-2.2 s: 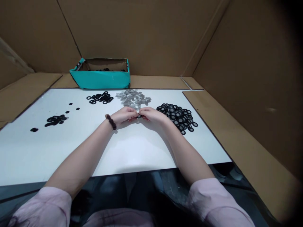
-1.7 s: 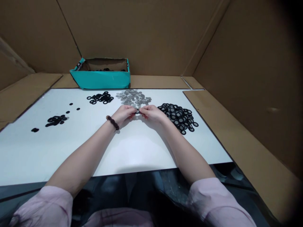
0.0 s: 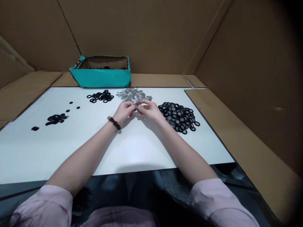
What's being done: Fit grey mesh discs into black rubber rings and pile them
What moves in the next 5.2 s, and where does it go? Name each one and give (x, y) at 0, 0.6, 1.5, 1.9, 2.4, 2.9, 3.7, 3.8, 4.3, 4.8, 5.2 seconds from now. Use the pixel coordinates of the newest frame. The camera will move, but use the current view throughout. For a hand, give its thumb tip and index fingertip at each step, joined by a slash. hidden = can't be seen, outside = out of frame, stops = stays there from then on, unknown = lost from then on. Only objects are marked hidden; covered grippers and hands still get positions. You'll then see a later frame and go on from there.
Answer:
black rubber ring: (137, 107) (138, 107) (137, 108) (139, 111) (139, 109) (169, 102) hidden hidden hidden hidden hidden
grey mesh disc: (137, 107) (138, 105) hidden hidden (138, 108) (169, 102) hidden hidden hidden hidden hidden
grey mesh disc: hidden hidden hidden hidden hidden hidden hidden hidden hidden (131, 100) (137, 104)
left hand: (137, 108)/(135, 110) (138, 110)/(137, 111) (140, 110)/(136, 111) (141, 112)/(138, 113) (138, 112)/(138, 113) (96, 97)/(96, 96) (140, 108)/(142, 107) (141, 109)/(143, 107) (133, 105)/(134, 105) (131, 102)/(133, 102) (135, 105)/(137, 105)
right hand: (136, 108)/(136, 105) (138, 107)/(136, 104) (138, 107)/(136, 107) (138, 109)/(134, 109) (139, 111)/(134, 110) (170, 99)/(168, 101) (139, 102)/(141, 107) (139, 101)/(142, 106) (144, 102)/(146, 105) (144, 102)/(146, 106) (141, 103)/(144, 109)

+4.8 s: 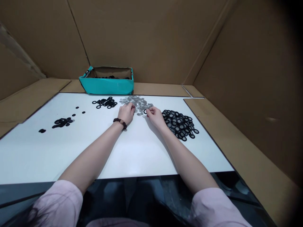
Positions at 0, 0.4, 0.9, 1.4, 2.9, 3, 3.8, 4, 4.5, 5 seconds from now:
black rubber ring: (145, 112) (144, 113) (143, 115) (142, 115) (141, 119) (141, 119) (140, 119) (140, 119) (140, 119) (140, 114)
grey mesh disc: (134, 107) (139, 111) (143, 112) (142, 115) (141, 117) (141, 117) (140, 118) (140, 118) (140, 118) (140, 114)
left hand: (133, 109)/(135, 109) (137, 111)/(139, 111) (141, 116)/(142, 116) (142, 115)/(140, 117) (141, 118)/(135, 120) (141, 118)/(135, 120) (140, 119)/(135, 122) (140, 119)/(136, 120) (139, 119)/(138, 120) (140, 115)/(137, 117)
right hand: (146, 109)/(148, 113) (143, 110)/(146, 115) (143, 117)/(143, 119) (144, 114)/(145, 117) (140, 114)/(146, 121) (139, 113)/(145, 121) (137, 114)/(143, 120) (137, 116)/(144, 121) (140, 118)/(142, 120) (141, 114)/(142, 114)

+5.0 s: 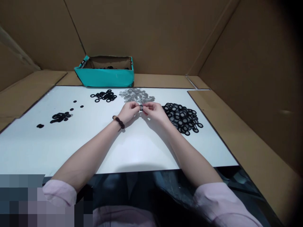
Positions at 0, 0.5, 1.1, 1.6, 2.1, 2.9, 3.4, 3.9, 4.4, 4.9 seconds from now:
black rubber ring: (141, 108) (142, 110) (141, 106) (142, 106) (141, 104) (144, 111) (142, 109) (142, 108) (145, 107) (169, 105)
grey mesh disc: (141, 108) (142, 109) (141, 106) (142, 106) hidden hidden hidden hidden (145, 107) (169, 105)
left hand: (141, 109)/(138, 110) (140, 111)/(138, 112) (141, 108)/(138, 110) (141, 107)/(140, 109) (141, 105)/(141, 108) (144, 111)/(143, 113) (142, 110)/(142, 112) (142, 110)/(141, 112) (137, 105)/(137, 107) (99, 100)/(98, 99)

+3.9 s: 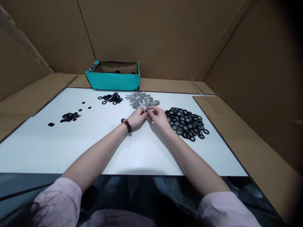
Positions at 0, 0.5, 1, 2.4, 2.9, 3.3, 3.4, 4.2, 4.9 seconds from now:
black rubber ring: (147, 112) (150, 111) (174, 110) hidden hidden hidden hidden hidden hidden
grey mesh disc: hidden (150, 111) (174, 110) hidden hidden hidden hidden hidden hidden
black rubber ring: hidden hidden hidden (154, 108) (151, 109) (150, 112) (150, 112) (150, 114) (149, 116)
grey mesh disc: hidden hidden hidden (138, 101) (147, 108) (149, 112) stops
left hand: (148, 113)/(146, 115) (143, 108)/(143, 110) (106, 102)/(105, 101) (137, 103)/(140, 102) (147, 109)/(148, 107) (149, 111)/(148, 113) (149, 111)/(147, 113) (149, 114)/(149, 116) (149, 114)/(145, 117)

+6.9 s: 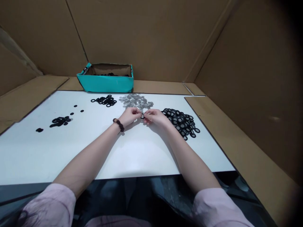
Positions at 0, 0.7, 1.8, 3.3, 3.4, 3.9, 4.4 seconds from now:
black rubber ring: (143, 116) (142, 112) (142, 111) (144, 119) (153, 114) (169, 112) hidden
grey mesh disc: (143, 115) (142, 111) (142, 110) (144, 119) (153, 114) (169, 112) hidden
left hand: (142, 116)/(141, 117) (143, 113)/(140, 114) (142, 112)/(140, 115) (147, 120)/(146, 121) (145, 114)/(144, 117) (98, 101)/(98, 99) (105, 99)/(102, 95)
right hand: (140, 115)/(144, 116) (141, 112)/(142, 109) (143, 112)/(143, 108) (144, 114)/(143, 117) (154, 111)/(153, 113) (170, 114)/(171, 113) (156, 107)/(158, 109)

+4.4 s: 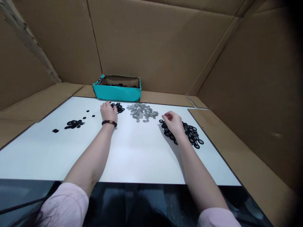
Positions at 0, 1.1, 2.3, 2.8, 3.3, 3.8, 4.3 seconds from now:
left hand: (115, 106)/(112, 102) (135, 112)/(137, 113) (152, 123)/(150, 124) (150, 123)/(150, 125) (151, 120)/(149, 125) (150, 124)/(147, 127) (150, 123)/(148, 126)
right hand: (162, 116)/(164, 119) (153, 120)/(155, 122) (154, 120)/(153, 122) (150, 124)/(153, 127) (150, 122)/(154, 126) (149, 123)/(152, 127) (149, 123)/(154, 129)

